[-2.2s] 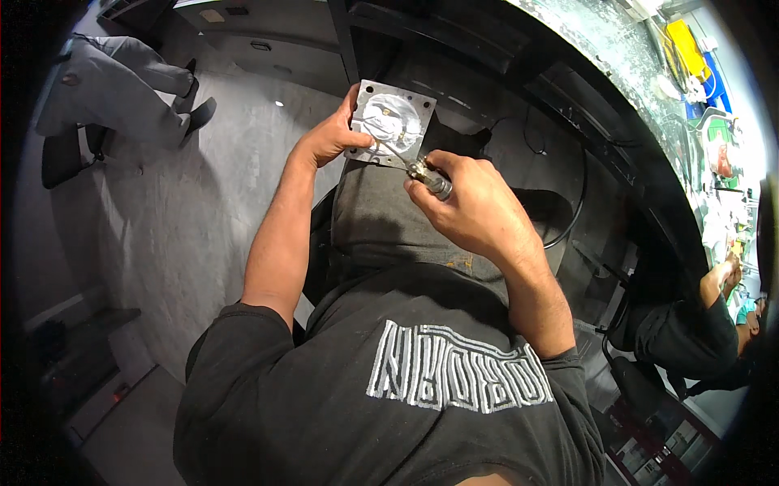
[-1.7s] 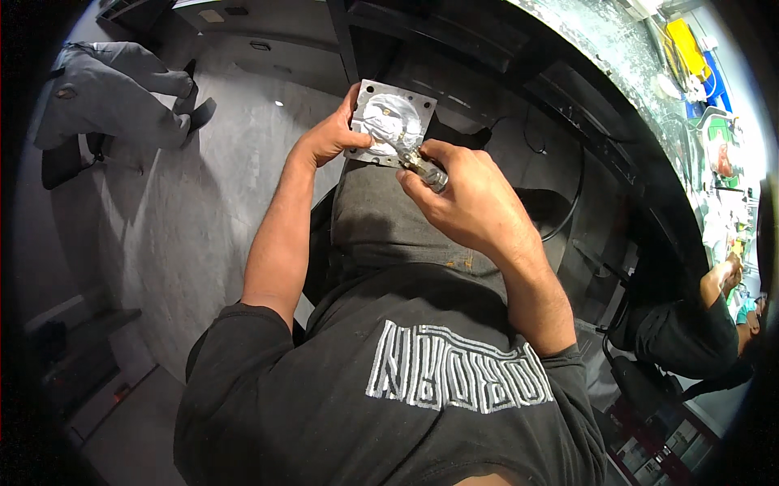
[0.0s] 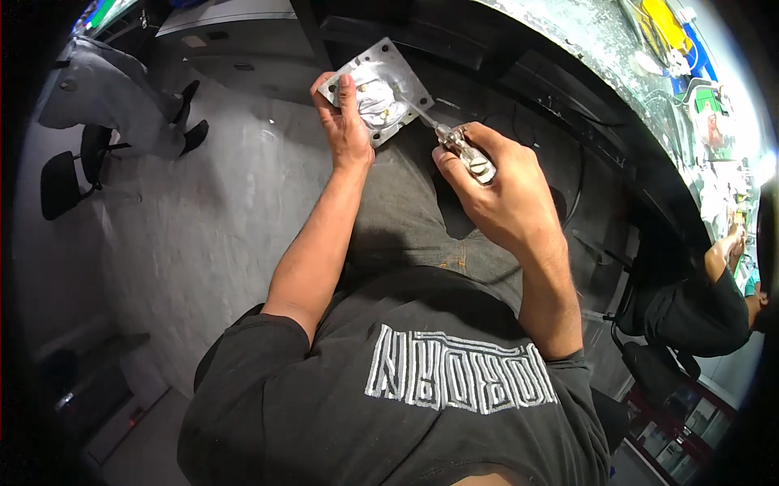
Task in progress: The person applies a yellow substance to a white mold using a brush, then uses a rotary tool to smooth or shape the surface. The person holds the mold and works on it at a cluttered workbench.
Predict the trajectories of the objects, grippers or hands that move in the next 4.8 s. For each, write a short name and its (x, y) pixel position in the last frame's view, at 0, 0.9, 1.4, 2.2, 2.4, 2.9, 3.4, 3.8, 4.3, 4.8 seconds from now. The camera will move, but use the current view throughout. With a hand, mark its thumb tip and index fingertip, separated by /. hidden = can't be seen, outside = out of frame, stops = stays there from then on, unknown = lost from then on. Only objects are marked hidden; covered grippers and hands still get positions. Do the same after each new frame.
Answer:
square metal flask half with plaster dental cast: (375, 94) (375, 93) (378, 100) stops
metal air blow gun with thin nozzle: (458, 145) (456, 156) (458, 146) (467, 148) (468, 147) (459, 156) (446, 154) (485, 143) (487, 141) (493, 158)
right hand: (444, 155)/(458, 150) (446, 170)/(457, 161) (443, 158)/(457, 152) (449, 159)/(459, 153) (447, 161)/(461, 158) (439, 170)/(451, 165) (429, 170)/(441, 164) (467, 154)/(477, 153) (469, 147)/(474, 138) (479, 169)/(482, 158)

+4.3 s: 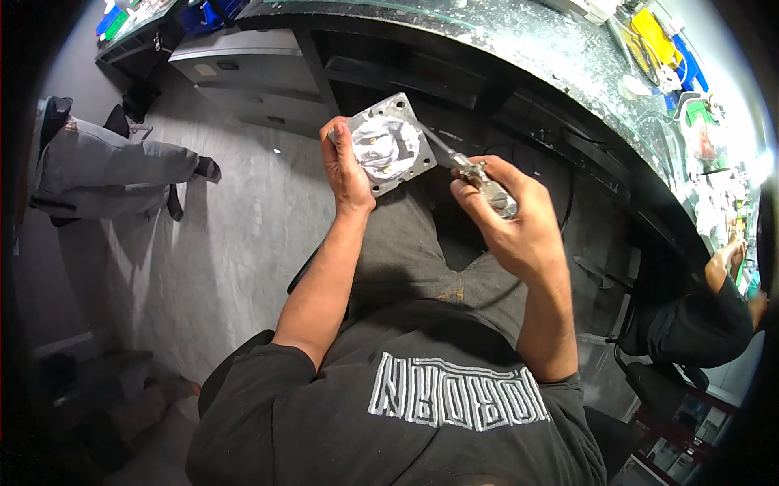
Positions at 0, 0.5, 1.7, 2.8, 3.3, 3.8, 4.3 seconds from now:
metal air blow gun with thin nozzle: (477, 180) (484, 196) (480, 205) (445, 214) (440, 214) (452, 209) (440, 209)
right hand: (460, 187)/(465, 177) (470, 207)/(474, 196) (463, 215)/(472, 208) (433, 227)/(443, 219) (426, 228)/(436, 217) (438, 222)/(445, 214) (428, 222)/(439, 211)

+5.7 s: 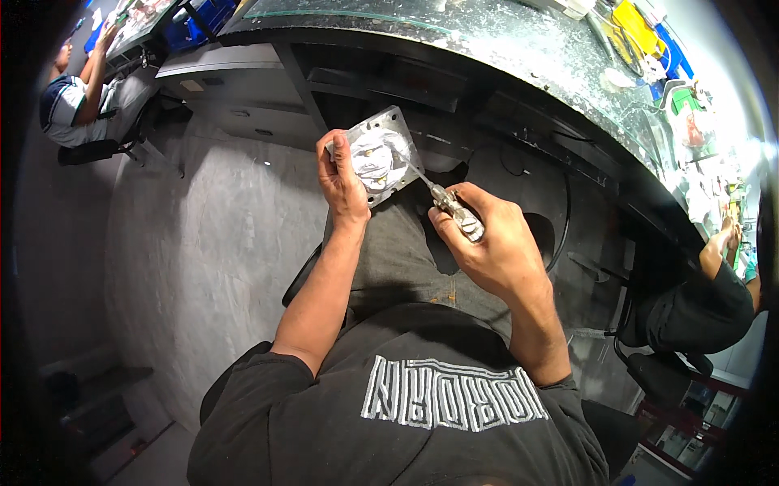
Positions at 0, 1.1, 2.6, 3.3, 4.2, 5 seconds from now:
square metal flask half with plaster dental cast: (377, 158) (378, 156) (386, 157) (471, 167) (563, 267) (677, 162)
metal air blow gun with thin nozzle: (449, 205) (449, 210) (604, 257) (622, 205) (625, 240) hidden
left hand: (334, 139)/(348, 135) (329, 140)/(343, 135) (330, 136)/(358, 125) (408, 109)/(454, 116) (536, 193)/(527, 187) outside/(464, 7)
right hand: (439, 212)/(450, 203) (438, 220)/(447, 209) (598, 254)/(597, 240) (613, 193)/(632, 200) (584, 282)/(575, 239) (701, 136)/(649, 84)

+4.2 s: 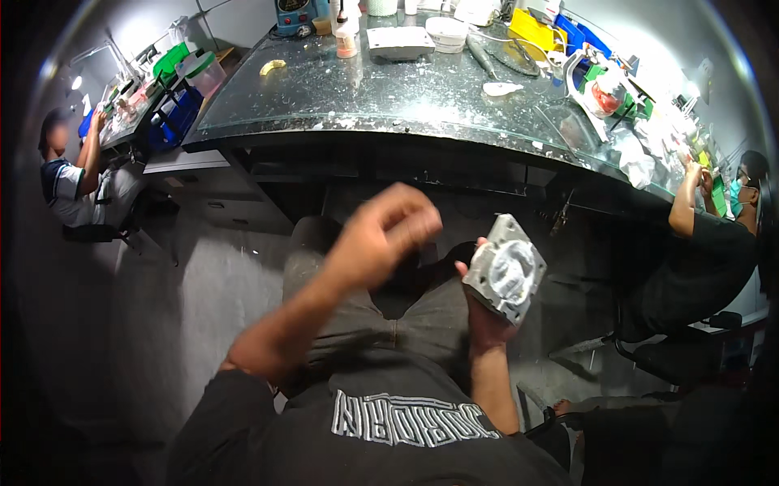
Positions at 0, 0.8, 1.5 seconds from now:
square metal flask half with plaster dental cast: (508, 270) (544, 117) (124, 124)
square metal flask half with smooth white plaster: (399, 43) (377, 37) (52, 332)
left hand: (430, 205)/(428, 205) (363, 69)/(353, 80) (79, 368)/(81, 299)
right hand: (535, 275)/(509, 240) (565, 82)/(506, 71) (133, 81)/(111, 134)

